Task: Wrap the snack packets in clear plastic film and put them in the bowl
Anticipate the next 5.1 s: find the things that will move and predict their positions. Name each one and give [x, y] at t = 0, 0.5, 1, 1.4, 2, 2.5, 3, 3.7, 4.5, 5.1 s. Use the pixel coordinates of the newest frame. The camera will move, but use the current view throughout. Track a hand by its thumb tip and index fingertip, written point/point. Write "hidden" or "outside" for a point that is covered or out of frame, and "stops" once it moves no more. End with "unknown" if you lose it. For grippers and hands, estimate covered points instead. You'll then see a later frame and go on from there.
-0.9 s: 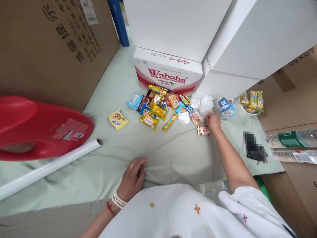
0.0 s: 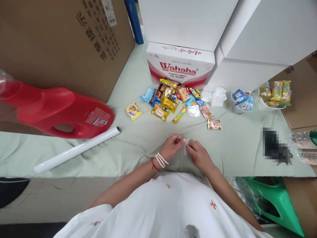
clear plastic film sheet: [186, 144] [184, 144] [182, 143] [186, 142] [185, 144] [186, 145] [179, 144] [178, 149] [178, 145] [192, 146]
left hand: [187, 140]/[183, 143] [184, 143]/[184, 146] [181, 146]/[183, 149] [178, 143]/[178, 147] [180, 144]/[178, 147] [173, 142]/[171, 145] [173, 147]/[170, 150] [167, 143]/[165, 138] [161, 147]/[161, 140] [178, 143]/[178, 141]
right hand: [190, 149]/[184, 149] [187, 146]/[188, 148] [182, 144]/[182, 148] [187, 145]/[185, 147] [189, 147]/[185, 147] [201, 146]/[200, 145] [182, 144]/[183, 145] [213, 153]/[211, 154] [188, 146]/[189, 146] [205, 158]/[204, 159]

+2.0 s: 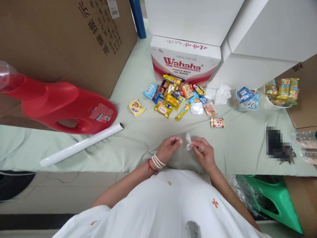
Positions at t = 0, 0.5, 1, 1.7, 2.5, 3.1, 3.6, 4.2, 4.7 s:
clear plastic film sheet: [189, 141] [190, 142] [182, 141] [181, 147] [181, 143] [195, 143] [195, 139] [173, 134] [184, 146]
left hand: [184, 141]/[181, 145] [177, 139]/[174, 142] [177, 144]/[173, 147] [171, 140]/[169, 135] [165, 144]/[164, 137] [182, 141]/[181, 138] [190, 147]/[182, 145] [172, 142]/[169, 134] [170, 134]/[169, 136]
right hand: [193, 145]/[189, 145] [205, 144]/[203, 143] [186, 141]/[187, 143] [216, 151]/[215, 152] [192, 144]/[192, 144] [208, 155]/[208, 157] [195, 151]/[193, 151] [182, 144]/[182, 147] [206, 153]/[203, 150]

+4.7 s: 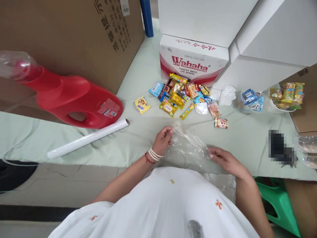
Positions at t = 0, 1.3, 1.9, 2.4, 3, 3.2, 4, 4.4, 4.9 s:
clear plastic film sheet: [188, 144] [186, 141] [186, 143] [186, 143] [186, 132] [183, 130] [177, 136] [182, 135] [191, 132]
yellow snack packet: [168, 108] [168, 108] [185, 117] [186, 136] [186, 136] [186, 136] [184, 135] [185, 135] [187, 131]
left hand: [176, 131]/[174, 134] [170, 142]/[171, 131] [173, 144]/[170, 129] [162, 165]/[170, 153] [162, 119]/[162, 118] [165, 126]/[171, 123] [157, 125]/[163, 127] [178, 137]/[173, 137] [185, 134]/[186, 131]
right hand: [209, 152]/[206, 149] [202, 116]/[201, 117] [185, 120]/[182, 112] [196, 160]/[193, 150] [204, 121]/[202, 120] [192, 119]/[194, 116] [192, 143]/[183, 140] [190, 141]/[181, 141] [200, 132]/[202, 126]

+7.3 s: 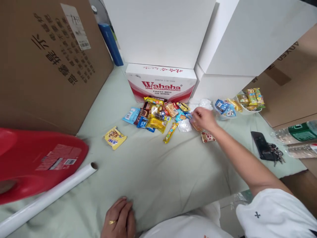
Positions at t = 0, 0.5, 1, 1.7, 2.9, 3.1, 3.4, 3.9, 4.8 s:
clear plastic film sheet: [185, 126] [187, 147] [182, 166] [178, 172] [180, 183] [177, 172] [175, 182] [169, 176] [180, 163]
left hand: [130, 209]/[134, 204] [151, 188]/[153, 189] [184, 176]/[177, 176] [177, 190]/[167, 193] [185, 182]/[180, 185] [172, 177]/[168, 182] [166, 182]/[162, 185] [157, 182]/[155, 180] [175, 160]/[170, 153]
right hand: [195, 113]/[195, 113] [188, 150]/[185, 150] [191, 174]/[189, 173] [201, 169]/[196, 175] [184, 188]/[185, 191] [190, 185]/[191, 189] [194, 184]/[192, 179] [178, 165]/[179, 165] [185, 166]/[185, 164]

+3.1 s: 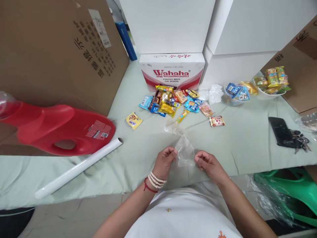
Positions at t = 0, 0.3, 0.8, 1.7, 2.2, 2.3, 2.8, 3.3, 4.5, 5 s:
clear plastic film sheet: [183, 147] [181, 154] [176, 150] [186, 140] [182, 136] [182, 137] [182, 136] [182, 144] [184, 150] [184, 150]
orange cracker packet: [180, 96] [180, 96] [180, 96] [180, 96] [180, 96] [180, 96] [180, 96] [180, 96] [182, 95] [180, 147]
left hand: [178, 150]/[175, 155] [173, 153]/[171, 156] [166, 153]/[164, 152] [182, 139]/[178, 133] [156, 127]/[155, 132] [155, 130]/[153, 135] [160, 141]/[158, 143] [161, 142]/[158, 146] [165, 160]/[167, 149] [156, 165]/[167, 152]
right hand: [194, 157]/[196, 163] [198, 157]/[197, 155] [184, 141]/[185, 143] [190, 141]/[191, 142] [207, 140]/[208, 141] [209, 139]/[209, 141] [211, 133]/[211, 134] [204, 135]/[205, 138] [181, 102]/[185, 95] [188, 154]/[180, 142]

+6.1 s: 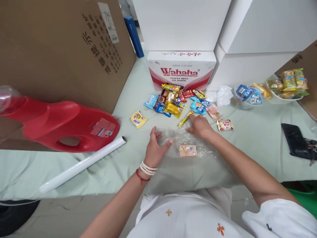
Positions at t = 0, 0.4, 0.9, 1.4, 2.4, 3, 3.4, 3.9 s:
clear plastic film sheet: [188, 145] [176, 145] [180, 151] [189, 151] hidden hidden hidden hidden
orange cracker packet: [188, 151] [184, 149] [185, 148] [189, 150] [199, 145] [221, 117] [235, 101] [250, 82]
left hand: [168, 138]/[156, 126] [167, 143]/[169, 139] [168, 151]/[165, 142] [186, 147]/[188, 151] [194, 160]/[196, 150] [156, 166]/[158, 163] [156, 167]/[159, 165] [156, 167]/[159, 166]
right hand: [188, 128]/[189, 117] [189, 150]/[181, 152] [188, 161]/[184, 157] [191, 149]/[188, 146] [208, 149]/[204, 142] unknown

